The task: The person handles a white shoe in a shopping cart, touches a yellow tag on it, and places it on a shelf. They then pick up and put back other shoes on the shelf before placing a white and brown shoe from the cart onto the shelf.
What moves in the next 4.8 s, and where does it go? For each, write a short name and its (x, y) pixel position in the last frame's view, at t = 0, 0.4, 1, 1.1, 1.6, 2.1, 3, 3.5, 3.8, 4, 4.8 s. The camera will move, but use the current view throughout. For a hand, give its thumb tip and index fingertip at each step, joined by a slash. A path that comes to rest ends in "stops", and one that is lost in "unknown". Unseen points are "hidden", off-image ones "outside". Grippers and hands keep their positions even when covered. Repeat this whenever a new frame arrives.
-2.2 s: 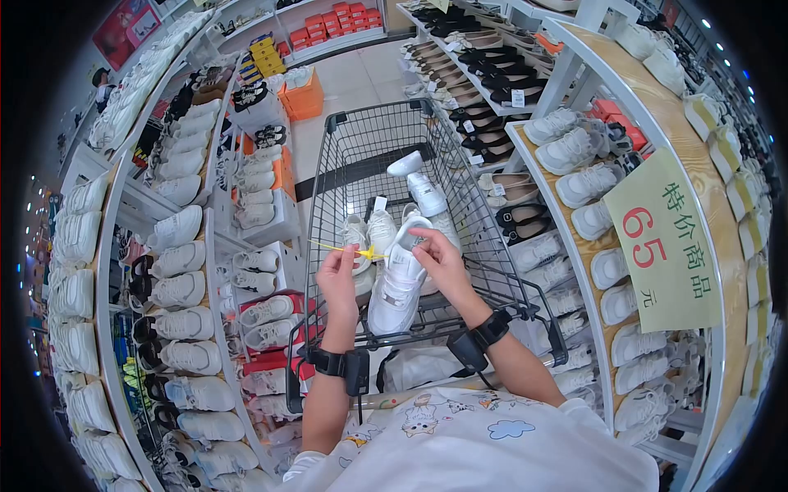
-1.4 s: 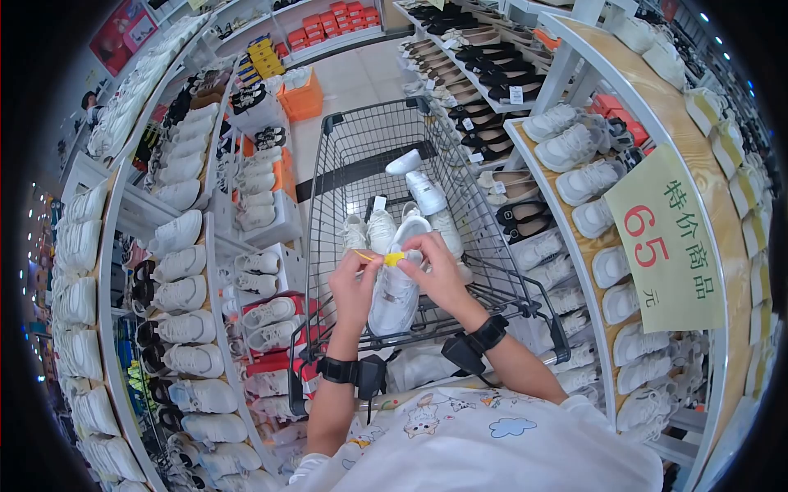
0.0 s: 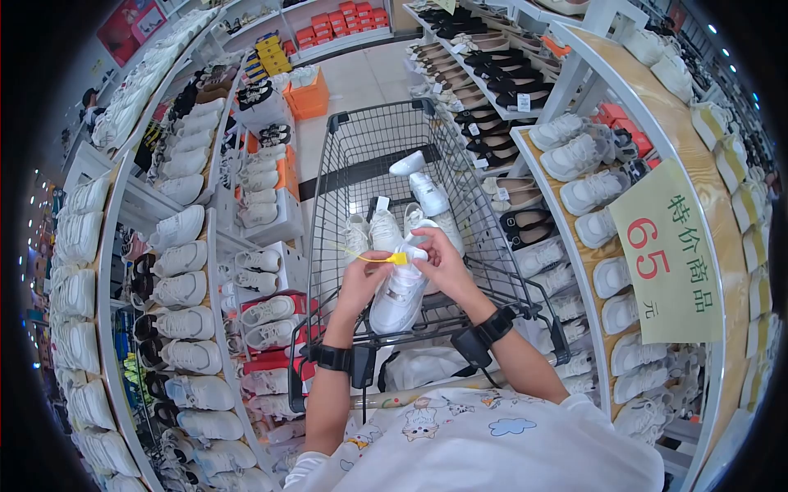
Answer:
white sneaker with yellow tag: (401, 278) (402, 279) (403, 279) (403, 279) (406, 278) (414, 255) (393, 183) (399, 203) (402, 200) (409, 191) (404, 193)
left hand: (390, 268)/(389, 256) (388, 261)/(389, 255) (363, 246)/(369, 250) (362, 246)/(367, 251) (337, 244)/(345, 245) (402, 281)/(381, 257) (404, 201)/(379, 203) (412, 214)/(399, 221) (423, 208)/(397, 213) (423, 206)/(396, 202) (429, 231)/(417, 214)
right hand: (414, 264)/(415, 235) (412, 266)/(412, 239) (408, 272)/(405, 246) (409, 271)/(404, 247) (411, 270)/(410, 246) (427, 253)/(430, 230) (467, 235)/(462, 231) (453, 249)/(446, 246) (439, 261)/(430, 258) (438, 265)/(430, 261) (437, 257)/(432, 254)

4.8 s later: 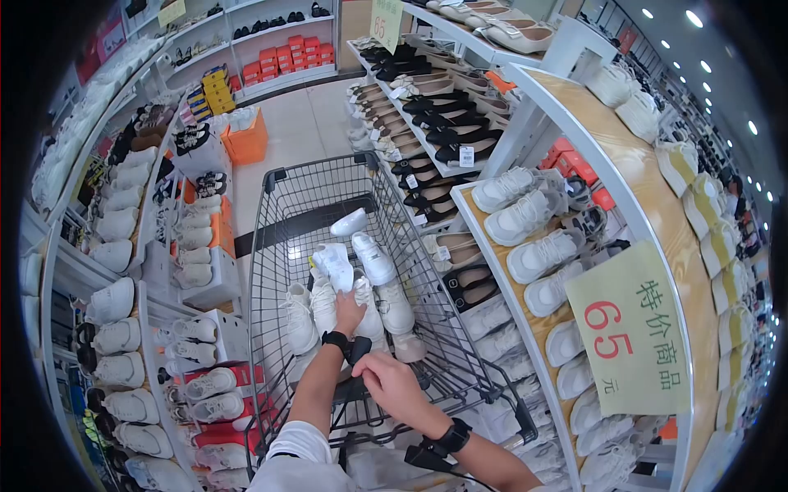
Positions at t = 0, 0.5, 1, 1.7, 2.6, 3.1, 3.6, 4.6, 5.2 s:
white sneaker with yellow tag: (335, 266) (336, 269) (344, 257) stops
left hand: (364, 306)/(350, 287) (350, 307)/(336, 297) (349, 289)/(342, 276) (352, 281)/(355, 264) (374, 316)/(377, 296) (273, 300)/(267, 283) (444, 427)/(440, 412) (433, 430)/(423, 409) (429, 428)/(425, 408)
right hand: (366, 373)/(361, 370) (358, 391)/(353, 386) (371, 381)/(365, 373) (372, 385)/(357, 368) (373, 381)/(364, 369) (463, 407)/(460, 388) (682, 451)/(687, 441) unknown

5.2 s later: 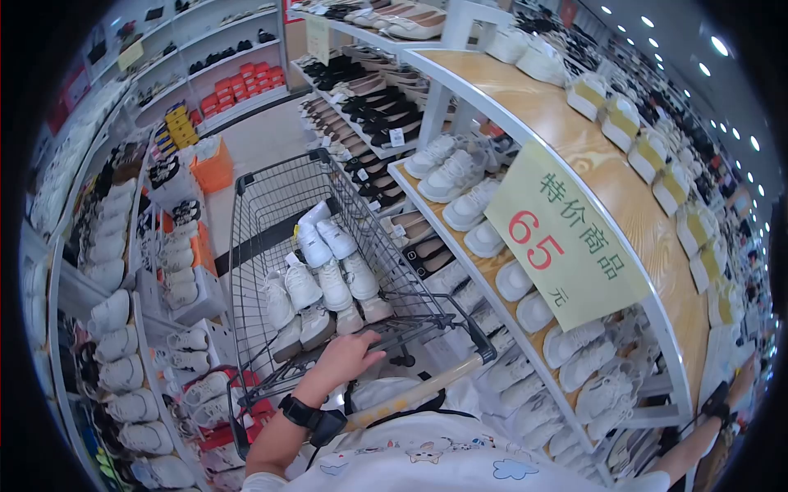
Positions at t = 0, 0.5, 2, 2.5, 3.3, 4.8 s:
pink-laced white sneaker with yellow tag: hidden hidden hidden (690, 336) (340, 338) (359, 355)
pink-laced white sneaker: hidden hidden hidden (740, 350) (420, 332) (432, 324)
wire shopping cart: (326, 283) (323, 291) (309, 287) (306, 285) (301, 291) (301, 291)
left hand: (382, 356)/(376, 339) (380, 363)/(375, 346) (374, 379)/(368, 358) (375, 382)/(365, 361) (290, 338)/(281, 298) (331, 356)/(324, 330)
right hand: (751, 354)/(751, 354) (752, 351)/(754, 343) (739, 338)/(739, 335) (687, 312)/(687, 293) (359, 281)/(372, 299) (340, 309)/(348, 325)

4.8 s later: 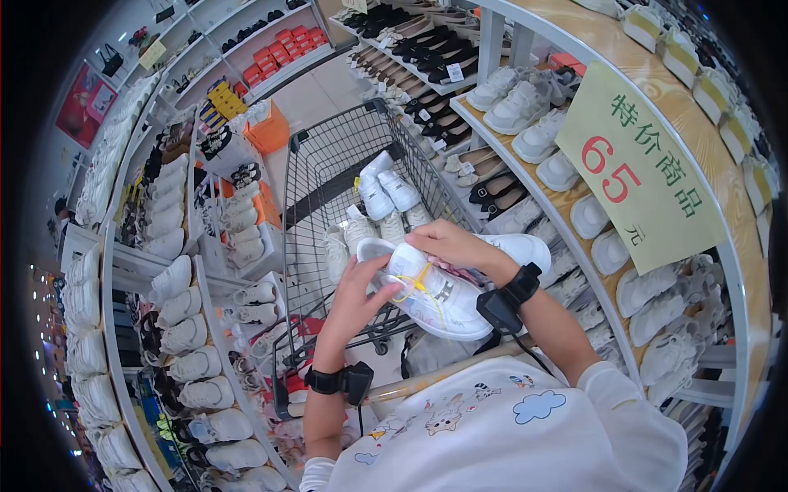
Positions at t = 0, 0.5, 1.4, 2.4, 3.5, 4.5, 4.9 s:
left hand: (399, 292)/(391, 264) (419, 293)/(421, 276) (413, 289)/(421, 281) (417, 283)/(424, 273) (396, 291)/(394, 267) (388, 264)/(385, 261) (398, 271)/(395, 270)
right hand: (408, 240)/(417, 258) (406, 242)/(419, 259) (413, 274)/(414, 254) (412, 264)/(413, 247) (415, 265)/(414, 253) (410, 259)/(418, 249) (408, 276)/(420, 255)

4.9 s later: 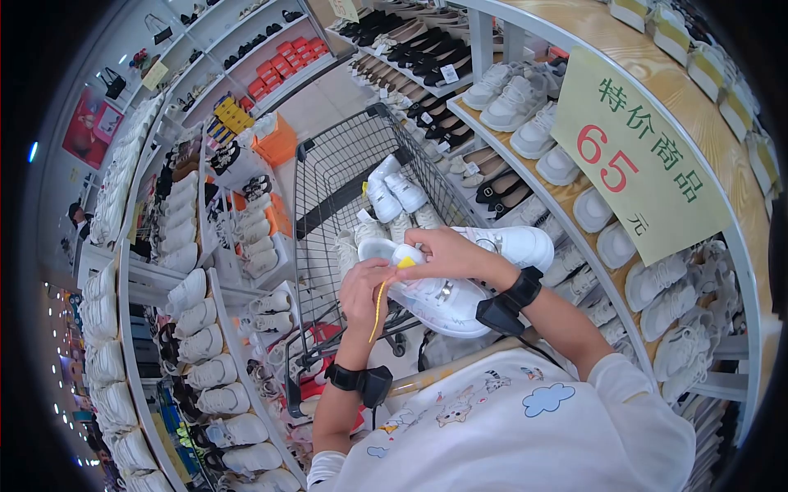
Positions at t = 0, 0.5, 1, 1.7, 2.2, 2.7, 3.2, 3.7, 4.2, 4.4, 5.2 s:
pink-laced white sneaker with yellow tag: (428, 290) (429, 290) (428, 289) (428, 289) (429, 289) (429, 288) (432, 289) (429, 290) (429, 291) (430, 291) (407, 283)
left hand: (393, 275)/(389, 275) (387, 272)/(380, 271) (387, 276)/(380, 268) (383, 295)/(385, 275) (388, 291)/(385, 274) (390, 278)/(382, 274) (404, 284)/(394, 259) (398, 279)/(391, 262) (402, 276)/(393, 272) (405, 278)/(395, 274) (371, 277)/(362, 274)
right hand: (402, 280)/(416, 258) (404, 279)/(413, 256) (402, 266)/(412, 256) (402, 265)/(413, 257) (404, 262)/(415, 255) (403, 258)/(416, 253) (405, 245)/(415, 254) (407, 243)/(411, 252) (415, 240)/(412, 243) (421, 243)/(414, 235) (445, 245)/(421, 254)

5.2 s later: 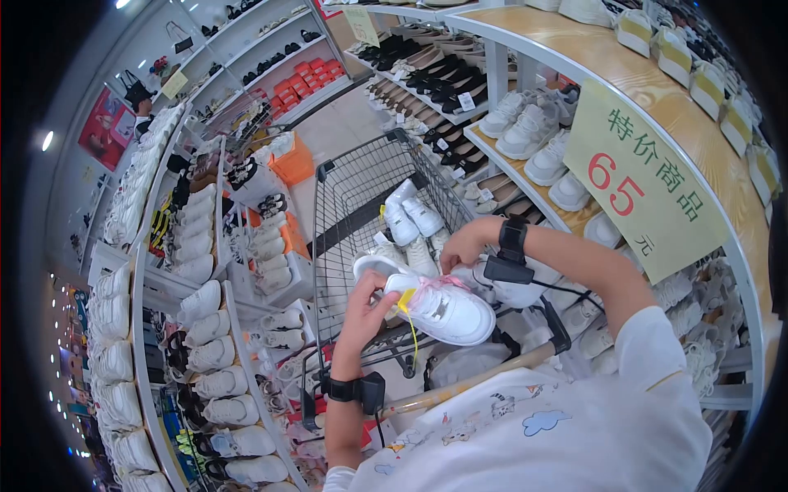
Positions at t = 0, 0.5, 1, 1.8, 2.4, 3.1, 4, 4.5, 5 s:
pink-laced white sneaker with yellow tag: (428, 303) (347, 275) (363, 241) (357, 230) stops
pink-laced white sneaker: (507, 280) (505, 291) (410, 235) (378, 220) stops
wire shopping cart: (400, 258) (400, 258) (400, 258) (400, 258) (400, 258) (390, 238) (393, 235) (394, 243) (403, 255)
left hand: (396, 296)/(387, 292) (320, 257)/(311, 249) (344, 227)/(344, 220) (359, 245)/(346, 229) (318, 259)/(315, 256) (311, 270)/(312, 269) (322, 264)/(320, 264) (324, 271)/(322, 270) (326, 283)/(329, 294)
right hand: (463, 268)/(440, 276) (462, 294)/(461, 285) (392, 223)/(390, 214) (368, 220)/(362, 197) (472, 206)/(484, 205) (449, 208)/(460, 221) (456, 197)/(467, 206) (460, 198)/(470, 207) (476, 214)/(484, 222)

